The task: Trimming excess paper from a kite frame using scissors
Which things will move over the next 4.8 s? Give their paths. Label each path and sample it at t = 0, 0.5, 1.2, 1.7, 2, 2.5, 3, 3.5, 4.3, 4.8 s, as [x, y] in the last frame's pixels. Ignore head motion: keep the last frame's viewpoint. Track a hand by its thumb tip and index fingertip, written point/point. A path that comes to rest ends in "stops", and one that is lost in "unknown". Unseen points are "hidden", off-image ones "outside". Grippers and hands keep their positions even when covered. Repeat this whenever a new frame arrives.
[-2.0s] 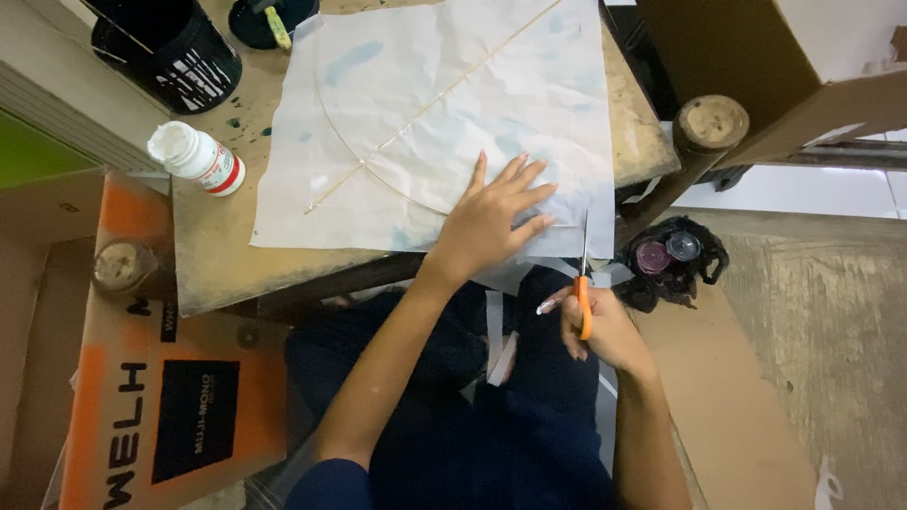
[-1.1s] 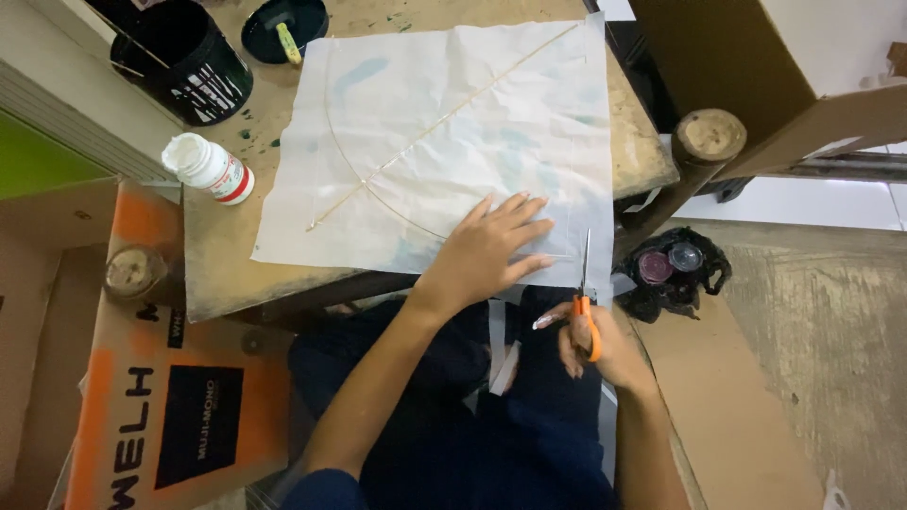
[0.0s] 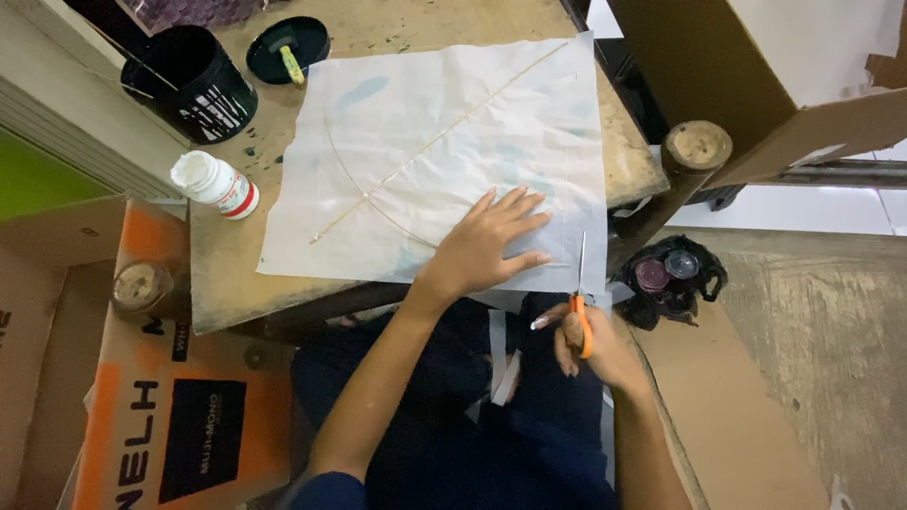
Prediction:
left hand: [549, 259]/[554, 214] [549, 262]/[553, 214] [549, 265]/[553, 216] [547, 265]/[554, 215] [546, 264]/[553, 215] [544, 265]/[551, 217] [546, 267]/[550, 219] [547, 274]/[551, 230] [537, 236]/[541, 198] [538, 243]/[542, 198]

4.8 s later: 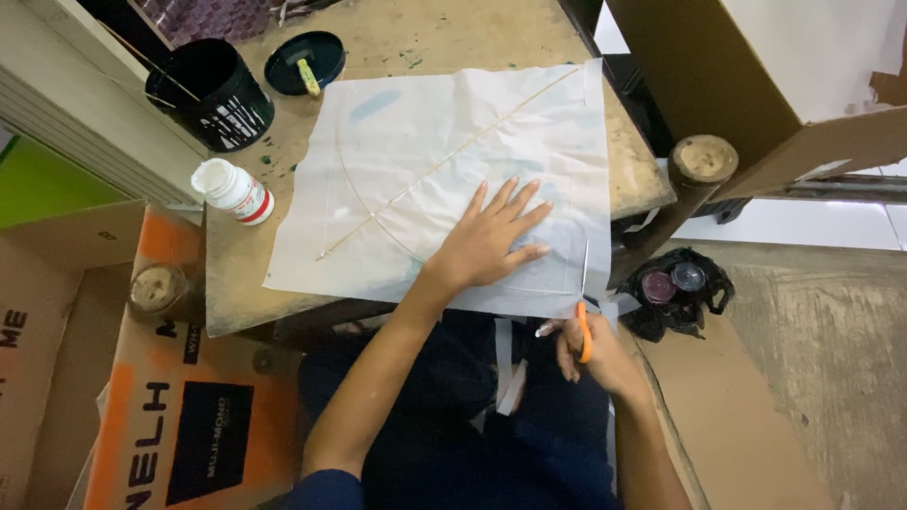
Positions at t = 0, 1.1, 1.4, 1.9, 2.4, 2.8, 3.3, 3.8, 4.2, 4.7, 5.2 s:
white paper kite with bamboo frame: [451, 188] [447, 198] [445, 199] [445, 203] [444, 210] [442, 216] [440, 218] stops
left hand: [547, 250]/[550, 206] [545, 261]/[550, 216] [540, 250]/[543, 207] [541, 262]/[543, 214] [539, 267]/[542, 220] [539, 274]/[540, 227] [541, 268]/[543, 217] [541, 273]/[543, 223] [540, 274]/[541, 224] [536, 282]/[539, 233] [534, 254]/[538, 205]
right hand: [570, 316]/[546, 333] [563, 320]/[567, 361] [557, 323]/[564, 360] [561, 318]/[566, 355] [560, 324]/[568, 353] [555, 328]/[563, 359] [560, 324]/[564, 362] [558, 317]/[563, 351] [551, 322]/[561, 354] stops

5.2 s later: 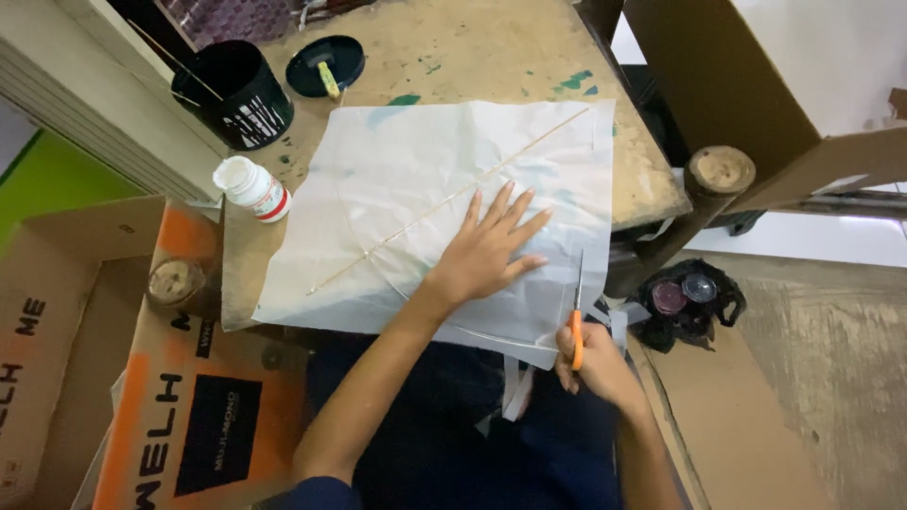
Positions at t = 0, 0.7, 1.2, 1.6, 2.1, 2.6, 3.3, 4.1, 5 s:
orange-handled scissors: [577, 313] [583, 313] [593, 332] [586, 320] [580, 311] [578, 307] [577, 309] [577, 314] [577, 318]
left hand: [545, 261]/[550, 212] [545, 278]/[549, 225] [546, 291]/[549, 228] [536, 299]/[549, 228] [544, 288]/[549, 229] [541, 295]/[548, 227] [544, 301]/[549, 232] [544, 303]/[545, 239] [541, 280]/[545, 227]
right hand: [558, 327]/[573, 359] [562, 326]/[571, 355] [575, 351]/[569, 356] [580, 333]/[558, 350] [561, 317]/[564, 370] [565, 312]/[548, 340] [560, 323]/[549, 344] [563, 323]/[553, 356] [560, 334]/[545, 351]

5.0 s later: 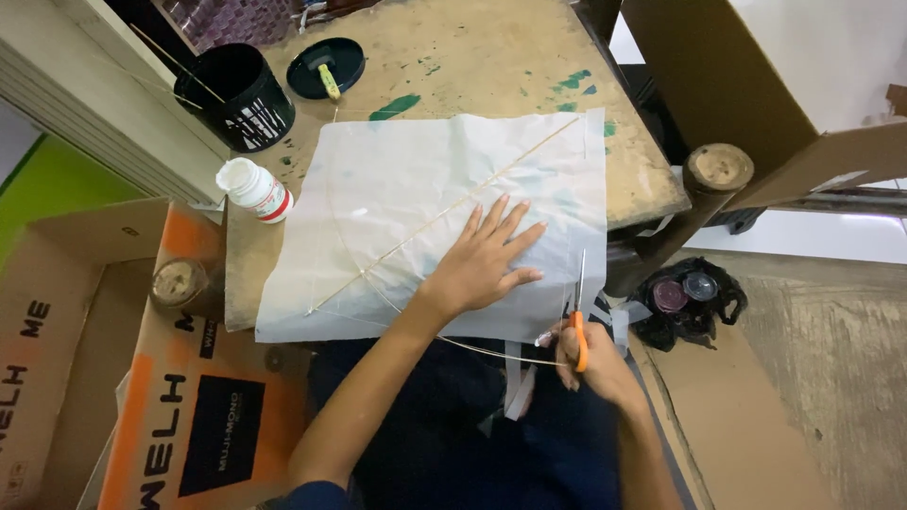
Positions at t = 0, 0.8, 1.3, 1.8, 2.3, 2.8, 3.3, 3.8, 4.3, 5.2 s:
left hand: [542, 275]/[546, 223] [545, 283]/[546, 228] [542, 291]/[545, 235] [542, 298]/[547, 237] [533, 298]/[547, 234] [530, 261]/[532, 220] [528, 272]/[528, 225] [531, 279]/[529, 227] [530, 286]/[527, 233] [537, 302]/[542, 245]

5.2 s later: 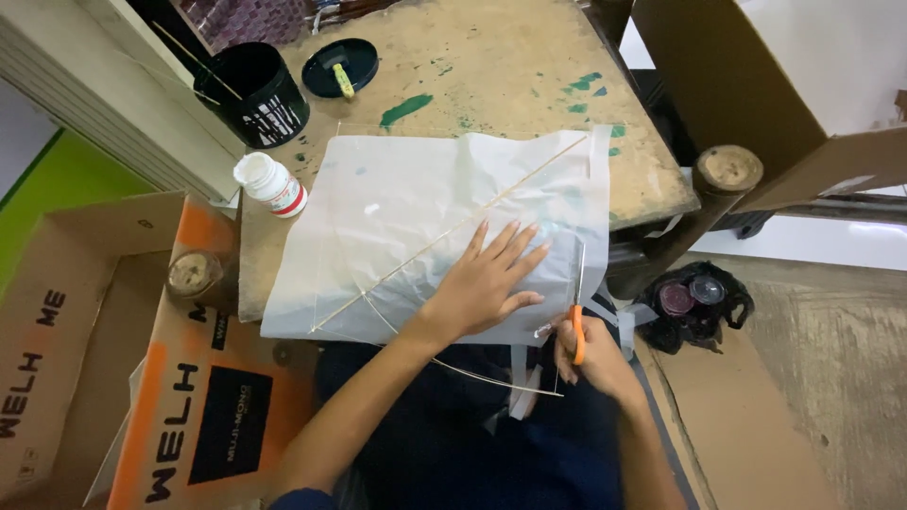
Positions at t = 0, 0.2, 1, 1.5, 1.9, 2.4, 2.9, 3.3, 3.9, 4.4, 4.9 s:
orange-handled scissors: [578, 306] [577, 308] [580, 301] [581, 302] [586, 297] [585, 291] [587, 286] [590, 283] [588, 276] [590, 279] [590, 292]
left hand: [544, 299]/[549, 243] [540, 304]/[546, 248] [563, 266]/[572, 221] [566, 274]/[572, 223] [565, 282]/[570, 228] [565, 282]/[567, 230] [566, 287]/[567, 233] [566, 289]/[569, 232] [554, 243]/[562, 205] [539, 243]/[544, 192] [542, 260]/[552, 208]
right hand: [559, 318]/[564, 349] [559, 320]/[562, 357] [561, 314]/[561, 340] [562, 316]/[568, 349] [568, 316]/[561, 335] [568, 303]/[570, 334] [572, 298]/[576, 332] [574, 291]/[576, 331] [572, 287]/[568, 320] [577, 289]/[563, 316] [574, 306]/[560, 328]

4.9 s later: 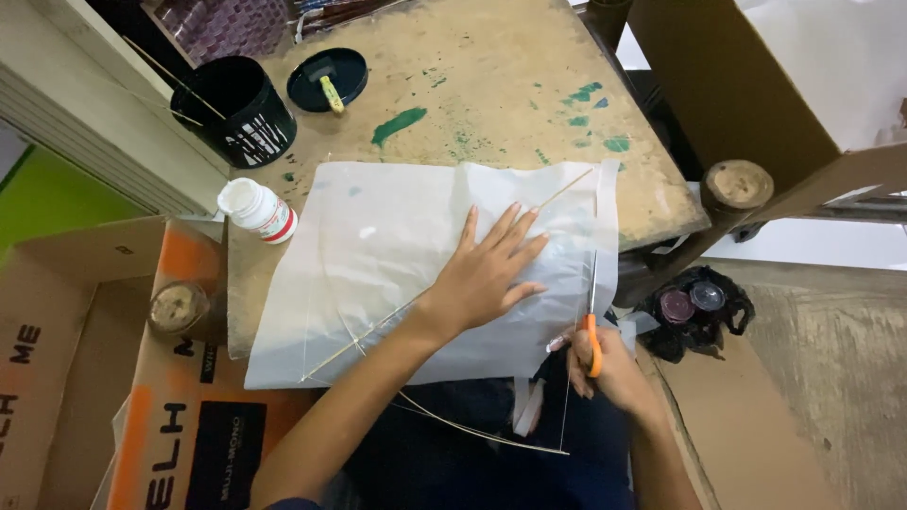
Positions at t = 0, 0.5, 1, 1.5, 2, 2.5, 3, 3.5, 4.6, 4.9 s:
white paper kite with bamboo frame: [446, 273] [447, 271] [447, 275] [445, 274] [444, 272] [442, 275] [443, 272] [439, 284] [437, 294] [439, 294]
left hand: [542, 287]/[551, 232] [551, 291]/[555, 247] [545, 294]/[556, 250] [543, 297]/[553, 255] [541, 300]/[555, 256] [536, 304]/[552, 263] [552, 274]/[577, 235] [541, 280]/[558, 228] [536, 299]/[550, 255] [535, 298]/[551, 255]

